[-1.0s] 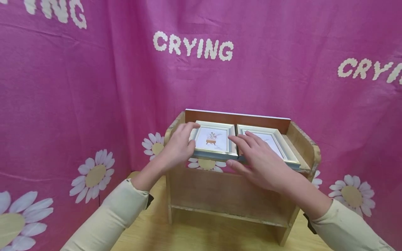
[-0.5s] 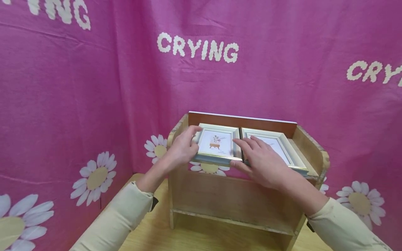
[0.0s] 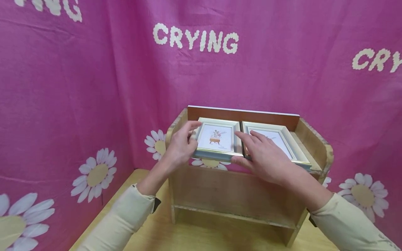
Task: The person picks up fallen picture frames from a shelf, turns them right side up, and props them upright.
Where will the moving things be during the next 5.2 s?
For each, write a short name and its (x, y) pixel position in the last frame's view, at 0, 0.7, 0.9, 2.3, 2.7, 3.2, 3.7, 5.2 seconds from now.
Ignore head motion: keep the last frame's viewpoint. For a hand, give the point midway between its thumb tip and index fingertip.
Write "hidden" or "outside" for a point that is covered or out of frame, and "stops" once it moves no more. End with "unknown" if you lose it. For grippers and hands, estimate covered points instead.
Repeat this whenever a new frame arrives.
cream and blue picture frame: (217, 139) (217, 133) (216, 131) (214, 114) (215, 112) (216, 111) (216, 112) (224, 110)
left hand: (201, 130) (199, 133) (198, 133) (193, 122) (192, 124) (192, 125) (192, 129) (206, 136)

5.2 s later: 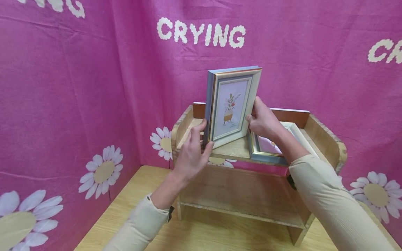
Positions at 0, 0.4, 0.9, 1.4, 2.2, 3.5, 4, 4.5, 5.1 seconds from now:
cream and blue picture frame: (230, 107) (231, 107) (234, 107) (237, 108) (238, 107) (230, 112) (229, 111) (229, 112) (221, 113)
left hand: (211, 133) (214, 133) (218, 134) (224, 134) (227, 134) (219, 129) (213, 127) (208, 127) (204, 132)
right hand: (248, 111) (246, 110) (246, 109) (245, 109) (258, 70) (225, 89) (223, 89) (221, 87) (208, 90)

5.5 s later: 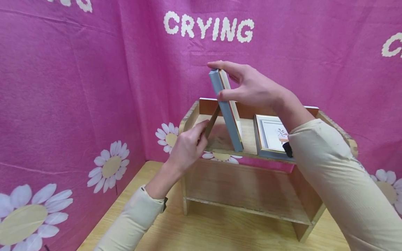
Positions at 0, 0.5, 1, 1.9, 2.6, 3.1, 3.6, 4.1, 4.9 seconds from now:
left hand: (209, 128) (210, 128) (208, 125) (208, 121) (223, 125) (226, 126) (226, 126) (225, 126) (216, 125)
right hand: (214, 84) (216, 83) (213, 82) (211, 80) (212, 79) (214, 73) (221, 70) (226, 68) (233, 67)

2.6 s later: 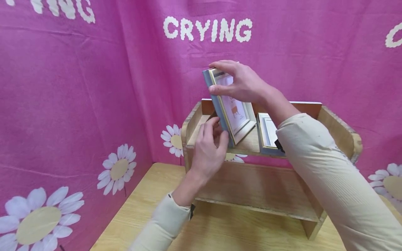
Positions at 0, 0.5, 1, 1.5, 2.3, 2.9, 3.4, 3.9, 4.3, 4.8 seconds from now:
left hand: (224, 124) (228, 125) (228, 125) (227, 126) (218, 125) (212, 123) (210, 120) (206, 118) stops
right hand: (212, 79) (214, 73) (220, 70) (225, 68) (233, 67) (242, 69) (246, 68) (248, 68) stops

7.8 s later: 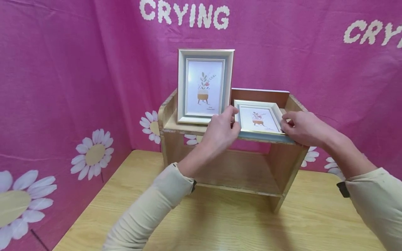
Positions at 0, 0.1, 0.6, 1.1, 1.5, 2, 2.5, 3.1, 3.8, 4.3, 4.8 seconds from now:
cream and blue picture frame: (259, 121) (259, 120) (259, 120) (259, 120) (259, 119) (260, 116) (266, 106) (267, 97) (267, 94) (273, 94) (273, 94)
right hand: (279, 123) (279, 124) (281, 125) (282, 123) (282, 122) (285, 121) (290, 117) (290, 116) (295, 108) (294, 107) (304, 88)

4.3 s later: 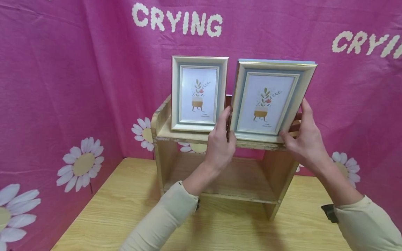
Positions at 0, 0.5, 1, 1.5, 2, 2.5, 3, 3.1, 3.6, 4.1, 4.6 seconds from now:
left hand: (232, 120) (232, 119) (232, 120) (233, 120) (234, 121) (237, 122) (241, 122) (242, 123) (247, 125) (250, 125) (252, 125)
right hand: (287, 115) (297, 96) (302, 75) (289, 105) (282, 103) (278, 101) (276, 98) (275, 98) (274, 98) (273, 97) (270, 97)

